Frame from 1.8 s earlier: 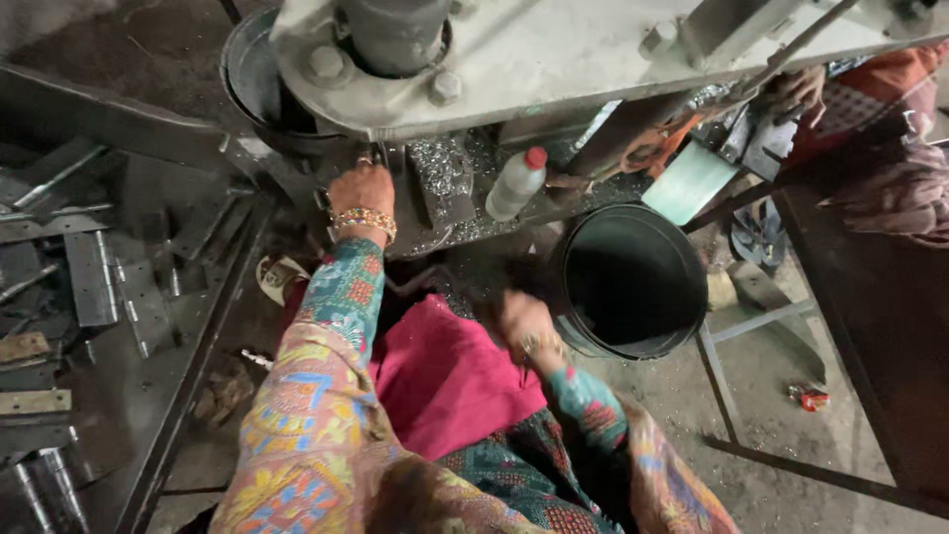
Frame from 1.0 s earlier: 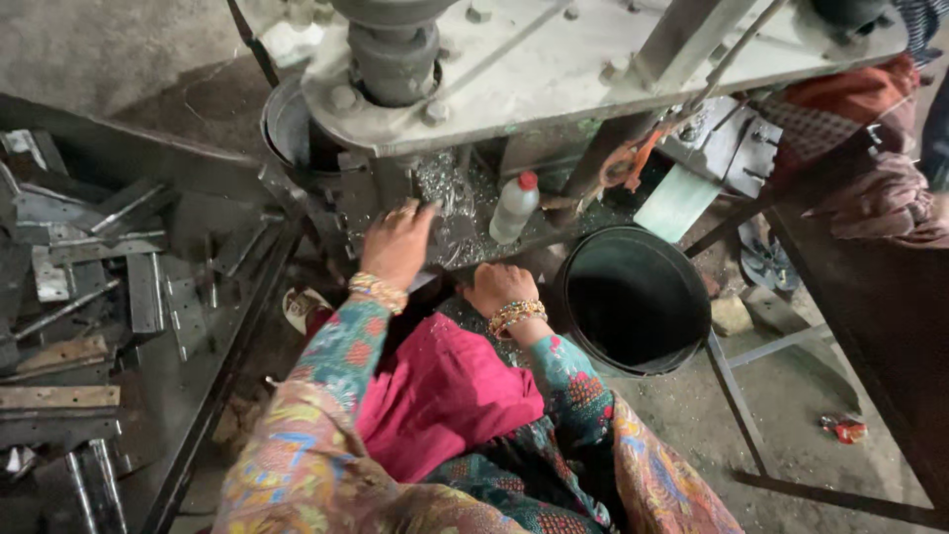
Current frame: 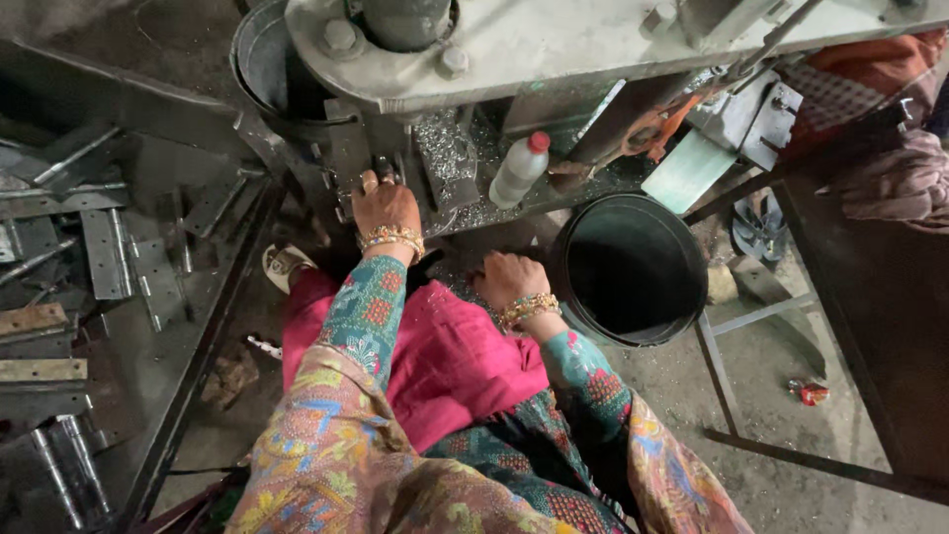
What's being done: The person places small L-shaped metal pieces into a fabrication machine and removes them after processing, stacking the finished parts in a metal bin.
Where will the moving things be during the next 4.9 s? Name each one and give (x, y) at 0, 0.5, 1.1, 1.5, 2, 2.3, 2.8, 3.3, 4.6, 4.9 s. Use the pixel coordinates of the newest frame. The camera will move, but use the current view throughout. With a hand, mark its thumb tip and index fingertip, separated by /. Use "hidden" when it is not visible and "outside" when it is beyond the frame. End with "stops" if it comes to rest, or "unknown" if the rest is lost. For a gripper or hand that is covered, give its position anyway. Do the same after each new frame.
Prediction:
bent metal press lever: (467, 270) (467, 274) (457, 254) (465, 286) (467, 273) (445, 247) (447, 246) (449, 245) (466, 273) (465, 272)
steel hinge: (389, 168) (390, 192) (381, 165) (376, 154) (370, 137) hidden hidden hidden hidden hidden
steel hinge: (216, 205) (216, 205) (216, 205) (216, 205) (216, 205) (204, 207) (187, 209) (396, 208) (389, 170) (393, 176)
left hand: (401, 197)/(398, 201) (397, 221)/(394, 218) (402, 199)/(396, 197) (393, 181)/(389, 187) (388, 171)/(387, 168) (269, 228)/(241, 201) (194, 248)/(185, 231) (417, 244)/(410, 223) (395, 212)/(393, 215) (397, 204)/(395, 207)
right hand: (473, 283)/(495, 276) (474, 285)/(495, 284) (472, 274)/(493, 273) (473, 284)/(494, 288) (481, 305)/(498, 301) (465, 242)/(488, 227) (459, 243)/(482, 234) (452, 245)/(480, 243) (479, 288)/(498, 286) (474, 284)/(497, 286)

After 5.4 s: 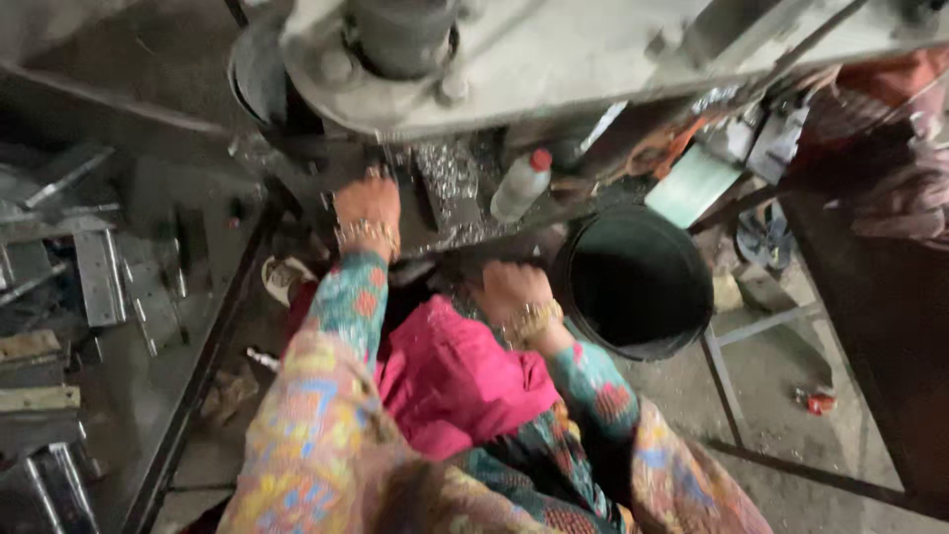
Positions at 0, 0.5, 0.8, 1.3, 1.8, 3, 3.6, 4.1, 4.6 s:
bent metal press lever: (463, 273) (462, 276) (468, 286) (456, 271) (460, 263) (465, 271) (466, 273) (473, 294) (475, 292)
steel hinge: (378, 166) (379, 164) (374, 149) (426, 234) (393, 211) (377, 168) (377, 154) hidden hidden
grey steel hinge: (151, 309) (151, 309) (151, 309) (151, 309) (151, 309) (151, 309) (151, 309) (151, 309) (160, 286)
left hand: (383, 193)/(382, 197) (377, 187)/(376, 185) (380, 171)/(377, 169) (412, 243)/(421, 221) (401, 251)/(397, 233) (402, 197)/(397, 195) (391, 173)/(388, 178) (254, 242)/(224, 238) (201, 303)/(164, 293)
right hand: (481, 296)/(498, 296) (490, 298)/(496, 300) (483, 310)/(496, 305) (465, 291)/(488, 288) (472, 282)/(492, 274) (478, 289)/(499, 288) (482, 293)/(503, 293) (492, 322)/(504, 311) (489, 318)/(507, 312)

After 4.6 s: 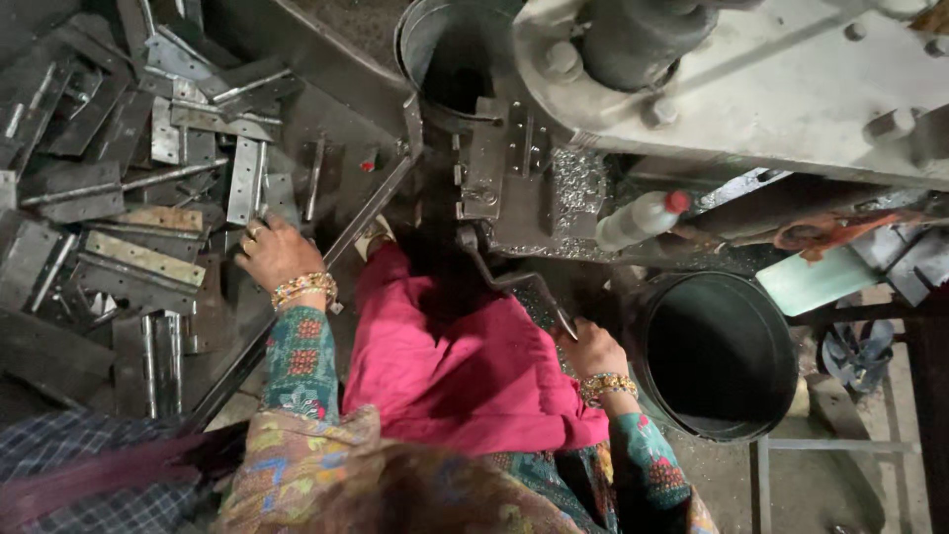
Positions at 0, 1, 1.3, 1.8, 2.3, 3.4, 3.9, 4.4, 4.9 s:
bent metal press lever: (549, 301) (589, 340) (576, 326) (558, 306) (544, 289) (549, 262) (553, 287) (547, 301) (549, 302)
grey steel hinge: (280, 205) (537, 256) (550, 298) (560, 270) (529, 213) (533, 177) (545, 165) (537, 175) (539, 160)
left hand: (292, 229)/(264, 208) (495, 262)/(501, 254) (510, 258)/(508, 257) (499, 233)/(494, 223) (506, 245)/(502, 225) (506, 207)/(499, 204) (512, 201)/(504, 198) (511, 207)/(503, 206) (507, 185)/(501, 183)
right hand: (554, 331)/(572, 330) (508, 289)/(527, 253) (538, 277)/(534, 259) (555, 258)/(547, 255) (559, 316)/(571, 316) (560, 284)/(582, 287) (563, 313)/(581, 319) (555, 323)/(572, 332) (549, 329)/(567, 331)

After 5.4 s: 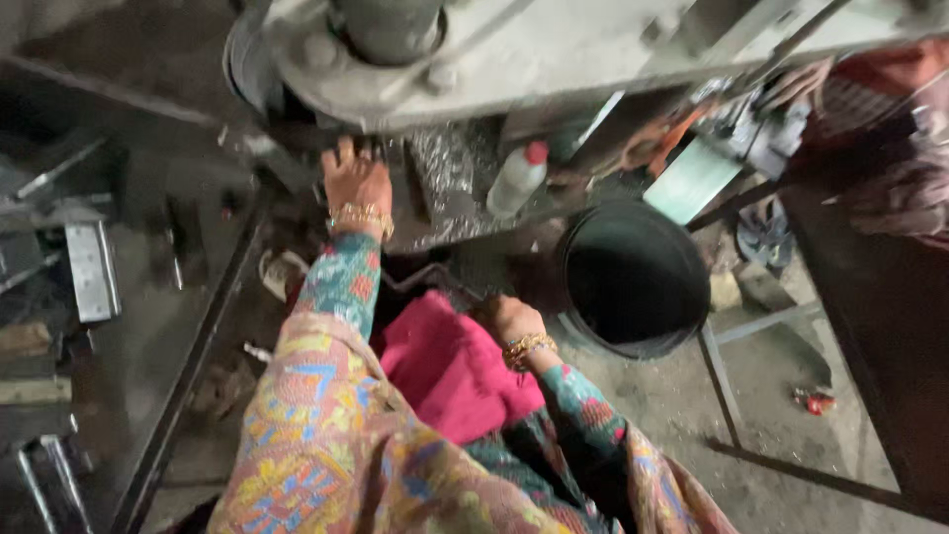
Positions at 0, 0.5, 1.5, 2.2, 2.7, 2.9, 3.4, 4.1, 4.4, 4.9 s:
bent metal press lever: (464, 292) (453, 278) (470, 295) (459, 285) (451, 280) (462, 290) (470, 302) (444, 266) (468, 274) (468, 274)
grey steel hinge: (371, 148) (399, 229) (392, 200) (383, 191) (381, 175) (377, 162) (377, 163) hidden hidden hidden
dark steel hinge: (182, 245) (182, 245) (182, 245) (182, 245) (182, 245) (182, 245) (182, 245) (197, 237) (216, 244) (377, 217)
left hand: (376, 174)/(374, 167) (401, 247)/(408, 229) (402, 241)/(395, 233) (397, 226)/(392, 229) (396, 211)/(393, 214) (393, 198)/(390, 197) (390, 184)/(388, 184) (216, 264)/(177, 258) (217, 273)/(180, 258) (368, 240)/(348, 212)
right hand: (473, 313)/(490, 313) (462, 295)/(484, 290) (483, 318)/(498, 313) (476, 301)/(495, 299) (471, 298)/(493, 299) (477, 309)/(491, 310) (478, 320)/(500, 323) (464, 272)/(480, 255) (583, 518)/(578, 516) (528, 490)/(522, 463)

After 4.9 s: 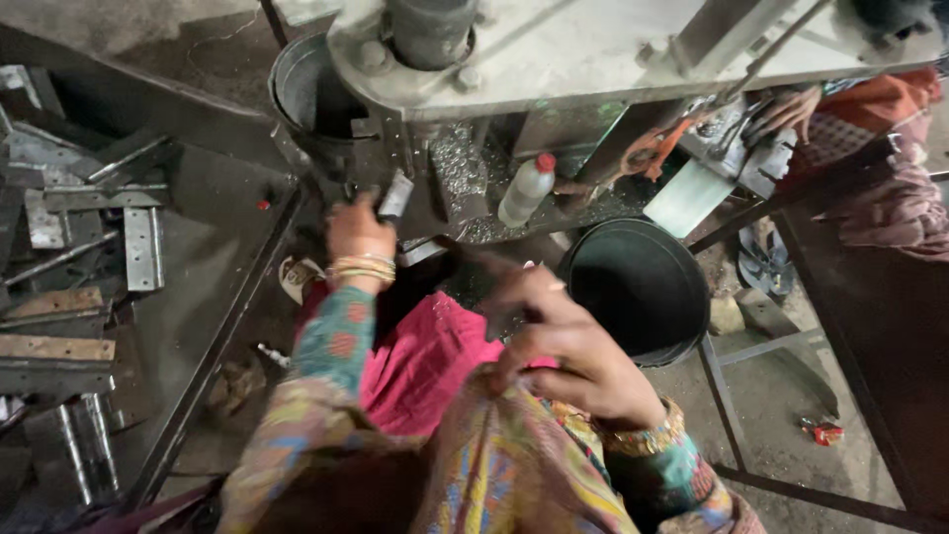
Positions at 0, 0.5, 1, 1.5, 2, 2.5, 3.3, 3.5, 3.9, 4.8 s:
bent metal press lever: (474, 255) (453, 258) (461, 259) (465, 276) (467, 281) (470, 293) (467, 281) (464, 275) (457, 261) (466, 274)
dark steel hinge: (394, 197) (395, 181) (397, 171) (399, 165) (400, 169) (400, 177) (398, 161) (396, 165) (393, 157) (393, 156)
left hand: (382, 225)/(366, 199) (406, 213)/(404, 213) (409, 210)/(405, 210) (409, 206)/(404, 202) (409, 209)/(404, 210) (410, 212)/(405, 209) (405, 195)/(403, 197) (403, 195)/(401, 193) (400, 192)/(398, 193) (392, 182)/(389, 176)
right hand: (516, 396)/(512, 377) (479, 264)/(483, 266) (478, 272)/(496, 268) (479, 293)/(500, 295) (482, 291)/(498, 295) (483, 302)/(496, 305) (481, 297)/(495, 304) (477, 291)/(491, 294) (472, 278)/(492, 279) (473, 298)/(493, 301)

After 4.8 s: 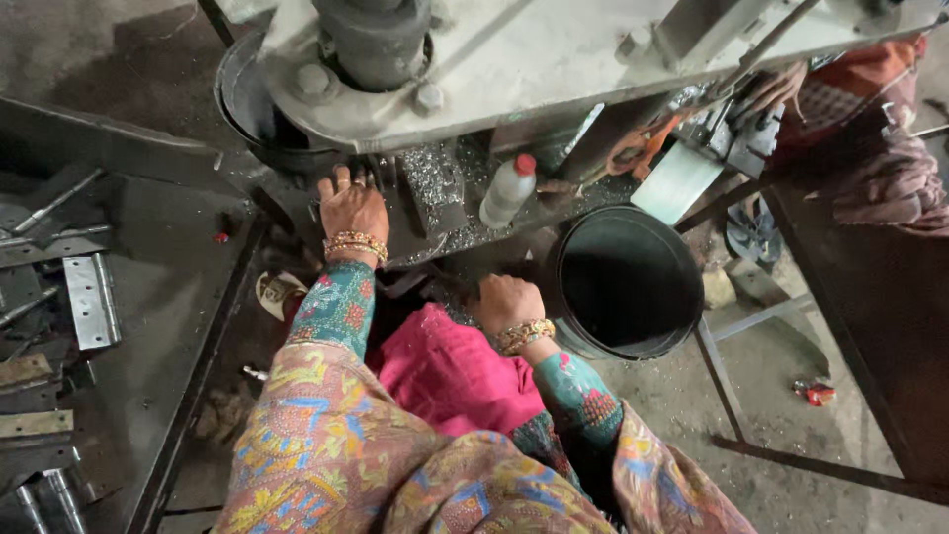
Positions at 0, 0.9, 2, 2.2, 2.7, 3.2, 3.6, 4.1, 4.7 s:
dark steel hinge: (366, 171) (403, 172) (378, 206) (373, 191) (373, 183) (373, 168) (367, 168) hidden hidden
shiny steel hinge: (90, 301) (90, 301) (90, 301) (90, 301) (90, 301) (90, 301) (90, 301) (90, 301) (147, 280)
left hand: (371, 192)/(367, 185) (411, 206)/(412, 192) (390, 235)/(387, 235) (389, 226)/(385, 229) (388, 224)/(385, 225) (387, 200)/(383, 193) (377, 189)/(374, 190) (284, 258)/(258, 237) (151, 292)/(147, 284)
right hand: (470, 311)/(490, 311) (464, 257)/(481, 264) (465, 293)/(490, 296) (471, 296)/(489, 299) (470, 306)/(488, 305) (469, 295)/(493, 305) (466, 284)/(495, 300) (482, 272)/(498, 268) (463, 254)/(489, 257)

